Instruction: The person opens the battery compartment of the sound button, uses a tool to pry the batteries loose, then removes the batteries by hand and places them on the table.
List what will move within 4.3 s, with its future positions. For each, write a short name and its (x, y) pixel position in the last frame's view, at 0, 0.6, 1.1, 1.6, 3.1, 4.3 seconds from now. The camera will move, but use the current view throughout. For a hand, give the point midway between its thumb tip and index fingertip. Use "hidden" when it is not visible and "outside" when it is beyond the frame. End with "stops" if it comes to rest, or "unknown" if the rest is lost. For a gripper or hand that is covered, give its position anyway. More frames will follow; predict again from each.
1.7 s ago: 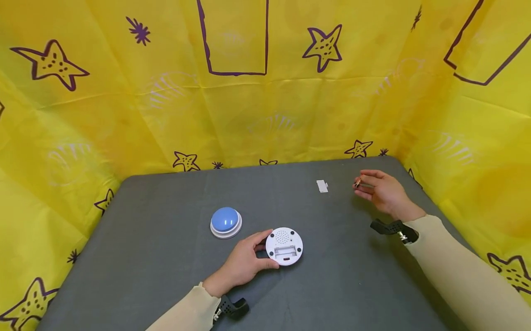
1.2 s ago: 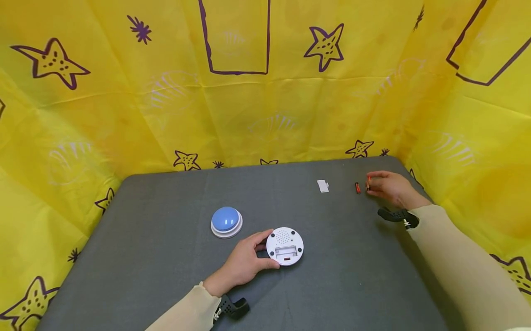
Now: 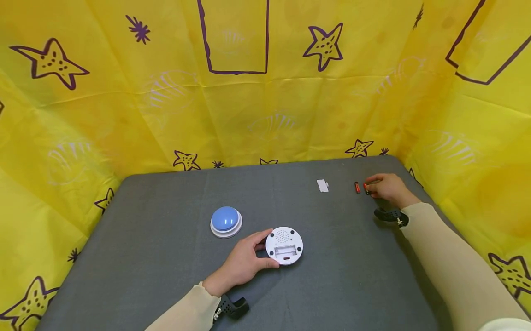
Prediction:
white and pale pink sound button: (285, 246) (284, 246) (285, 246) (285, 247) (284, 246) (282, 225)
left hand: (274, 248) (274, 248) (274, 249) (274, 249) (273, 247) (271, 227)
right hand: (364, 186) (366, 186) (366, 187) (366, 185) (296, 246) (292, 227)

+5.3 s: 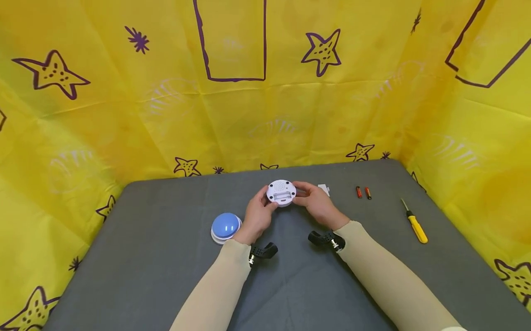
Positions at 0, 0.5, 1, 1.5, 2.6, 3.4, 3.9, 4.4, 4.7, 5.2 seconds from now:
blue and white sound button: (226, 227) (226, 227) (226, 227) (226, 227) (226, 227) (226, 227) (226, 227) (228, 228) (235, 229) (237, 231)
left hand: (269, 195) (269, 193) (269, 193) (268, 193) (269, 220) (211, 232) (207, 229) (214, 228) (222, 231) (227, 234)
right hand: (289, 192) (290, 190) (290, 191) (290, 190) (309, 206) (269, 226) (246, 221) (241, 226) (242, 228) (241, 231)

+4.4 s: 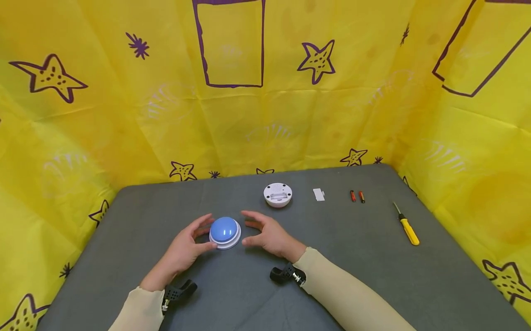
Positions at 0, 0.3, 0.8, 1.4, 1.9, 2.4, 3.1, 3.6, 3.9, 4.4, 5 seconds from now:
blue and white sound button: (225, 232) (232, 233) (234, 234) (241, 240) (255, 238) (278, 246) (281, 244) (280, 244) (281, 242) stops
left hand: (211, 232) (219, 234) (224, 237) (232, 242) (246, 240) (266, 245) (266, 243) (266, 244) (266, 239) (265, 237) (264, 241)
right hand: (238, 229) (239, 231) (238, 234) (245, 239) (259, 238) (285, 244) (290, 244) (290, 244) (290, 243) stops

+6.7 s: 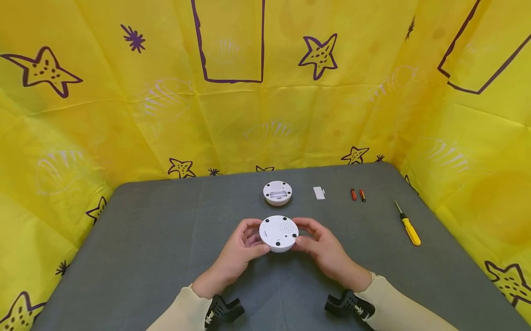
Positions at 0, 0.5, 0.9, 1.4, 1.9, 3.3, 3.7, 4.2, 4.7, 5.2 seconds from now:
blue and white sound button: (279, 234) (278, 235) (279, 238) (278, 243) (279, 247) stops
white battery cover: (274, 233) (274, 237) (276, 240) (278, 246) (280, 251) (280, 256) stops
left hand: (263, 238) (267, 238) (267, 242) (270, 245) (270, 248) (275, 252) stops
right hand: (289, 232) (291, 229) (288, 235) (287, 238) (289, 240) (284, 264) stops

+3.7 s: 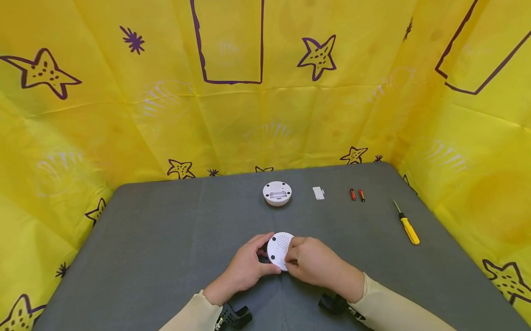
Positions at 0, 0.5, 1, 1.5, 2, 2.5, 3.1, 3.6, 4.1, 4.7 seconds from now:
white battery cover: (281, 257) (282, 257) (281, 257) (280, 256) (280, 256) (281, 253) (281, 244) (302, 220) (325, 210) (326, 215)
right hand: (286, 268) (287, 268) (287, 267) (287, 266) (284, 263) (280, 259) (285, 252) (304, 222) (328, 210) (329, 214)

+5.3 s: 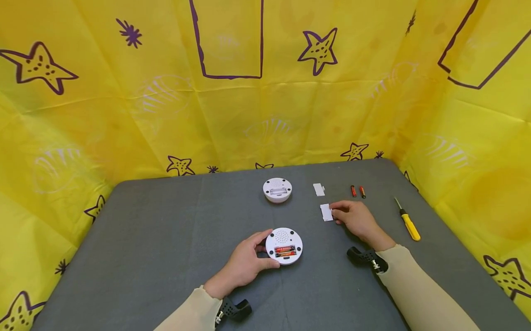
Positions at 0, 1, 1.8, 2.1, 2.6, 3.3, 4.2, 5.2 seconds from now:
yellow-handled screwdriver: (407, 221) (407, 221) (407, 221) (407, 221) (406, 220) (406, 217) (421, 202) (396, 184)
right hand: (329, 212) (335, 203) (422, 204) (416, 215) (408, 221) (409, 227) (428, 210) (412, 181)

